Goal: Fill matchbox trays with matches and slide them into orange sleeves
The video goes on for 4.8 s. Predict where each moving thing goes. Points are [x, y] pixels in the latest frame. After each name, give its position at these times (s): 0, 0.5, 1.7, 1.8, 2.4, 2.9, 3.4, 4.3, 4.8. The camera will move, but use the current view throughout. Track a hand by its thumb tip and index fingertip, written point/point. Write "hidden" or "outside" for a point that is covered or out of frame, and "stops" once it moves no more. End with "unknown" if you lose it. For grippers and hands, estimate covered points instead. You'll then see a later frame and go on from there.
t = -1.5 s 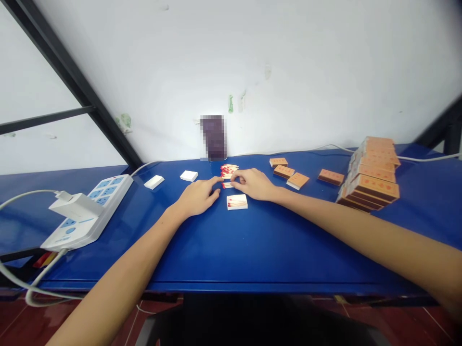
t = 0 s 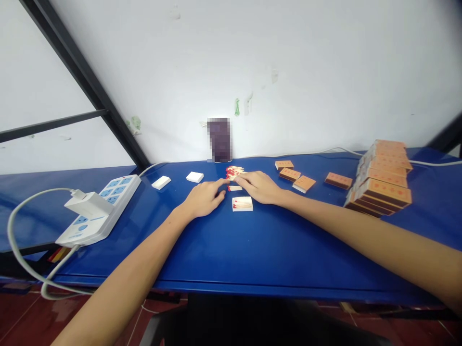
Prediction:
right hand: [237, 178]/[239, 189] [237, 176]/[234, 184] [239, 175]/[237, 186] [241, 173]/[238, 183] [237, 179]/[237, 188] [237, 178]/[240, 189] [238, 179]/[242, 191] [241, 183]/[236, 187] [244, 187]/[236, 186]

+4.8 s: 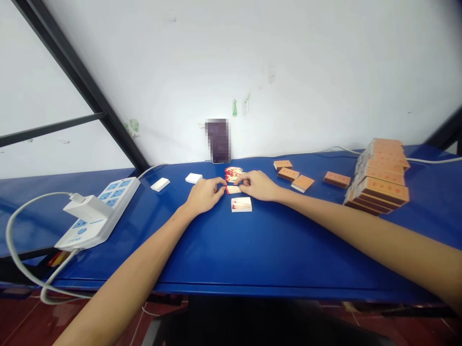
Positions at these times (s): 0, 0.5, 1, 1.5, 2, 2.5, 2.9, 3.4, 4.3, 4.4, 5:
small bunch of red-tipped matches: [233, 189] [233, 190] [232, 190] [233, 190] [234, 189] [235, 190] [234, 189] [238, 189] [243, 198] stops
left hand: [225, 187]/[226, 187] [231, 191]/[229, 187] [231, 191]/[229, 191] [231, 191]/[229, 192] [231, 190]/[231, 191] [230, 192]/[228, 194] [232, 191]/[228, 193] [234, 193]/[230, 194] [241, 202]/[236, 206] [241, 201]/[236, 206] [236, 205]/[233, 202]
right hand: [243, 188]/[235, 187] [239, 189]/[234, 188] [236, 191]/[233, 191] [236, 189]/[232, 188] [236, 190]/[235, 191] [237, 190]/[240, 192] [239, 189]/[242, 192] [240, 191]/[244, 194] [250, 202]/[252, 205] [249, 203]/[253, 205] [242, 205]/[243, 199]

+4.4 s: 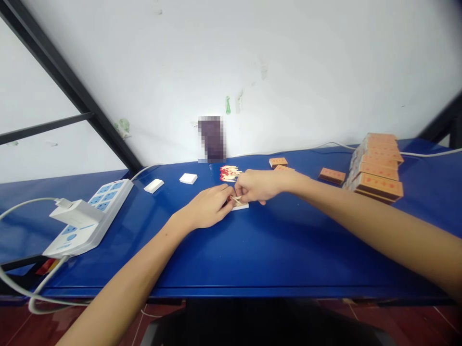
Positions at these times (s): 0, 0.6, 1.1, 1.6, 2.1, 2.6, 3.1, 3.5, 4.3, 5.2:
left hand: [235, 201]/[231, 205] [231, 205]/[227, 201] [232, 210]/[233, 198] [233, 209]/[233, 200] [234, 209]/[236, 197] [235, 209]/[233, 204] [235, 210]/[229, 202] [219, 189]/[217, 189] [217, 188]/[223, 180] [218, 189]/[221, 180]
right hand: [244, 202]/[248, 205] [237, 204]/[238, 199] [244, 198]/[246, 200] [242, 196]/[240, 197] [237, 198]/[240, 195] [239, 198]/[241, 198] [239, 186]/[237, 188] [235, 184]/[231, 187] [239, 182]/[232, 184] [238, 182]/[230, 179]

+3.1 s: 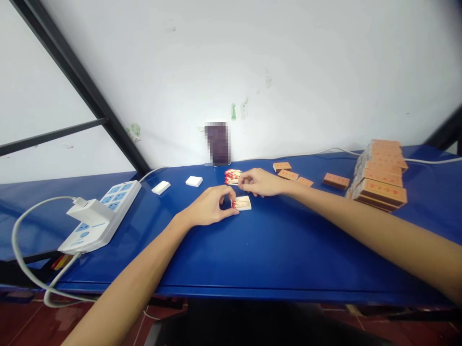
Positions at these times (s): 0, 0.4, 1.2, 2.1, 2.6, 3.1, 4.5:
left hand: [239, 212]/[234, 204] [224, 191]/[222, 191] [222, 191]/[227, 183] [223, 191]/[226, 183] [223, 191]/[226, 183] [223, 191]/[226, 185] [221, 193]/[225, 190]
right hand: [243, 189]/[241, 191] [239, 187]/[236, 190] [243, 185]/[237, 187] [243, 185]/[235, 181] [243, 185]/[234, 184] [243, 186]/[234, 187] [246, 183]/[242, 189]

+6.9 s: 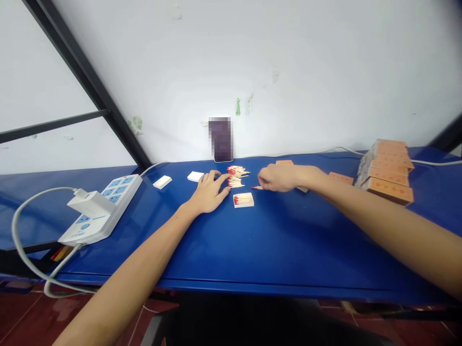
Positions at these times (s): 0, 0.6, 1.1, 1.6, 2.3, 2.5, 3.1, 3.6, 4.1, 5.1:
single red-tipped match: [258, 187] [237, 186] hidden hidden hidden hidden hidden hidden hidden hidden
left hand: [230, 187]/[232, 176] [227, 185]/[232, 177] [228, 186]/[233, 177] [230, 187]/[234, 179] [227, 186]/[231, 178] [227, 186]/[230, 177] [228, 186]/[229, 176] [227, 186]/[229, 177] [226, 189]/[231, 190] [239, 195]/[238, 189]
right hand: [266, 187]/[268, 191] [241, 188]/[241, 192] [247, 177]/[245, 178] [244, 176]/[245, 178] [244, 179]/[236, 179] [242, 180]/[234, 178] [239, 181]/[234, 179] [242, 179]/[235, 178] [244, 180]/[238, 180] [241, 182]/[240, 183]

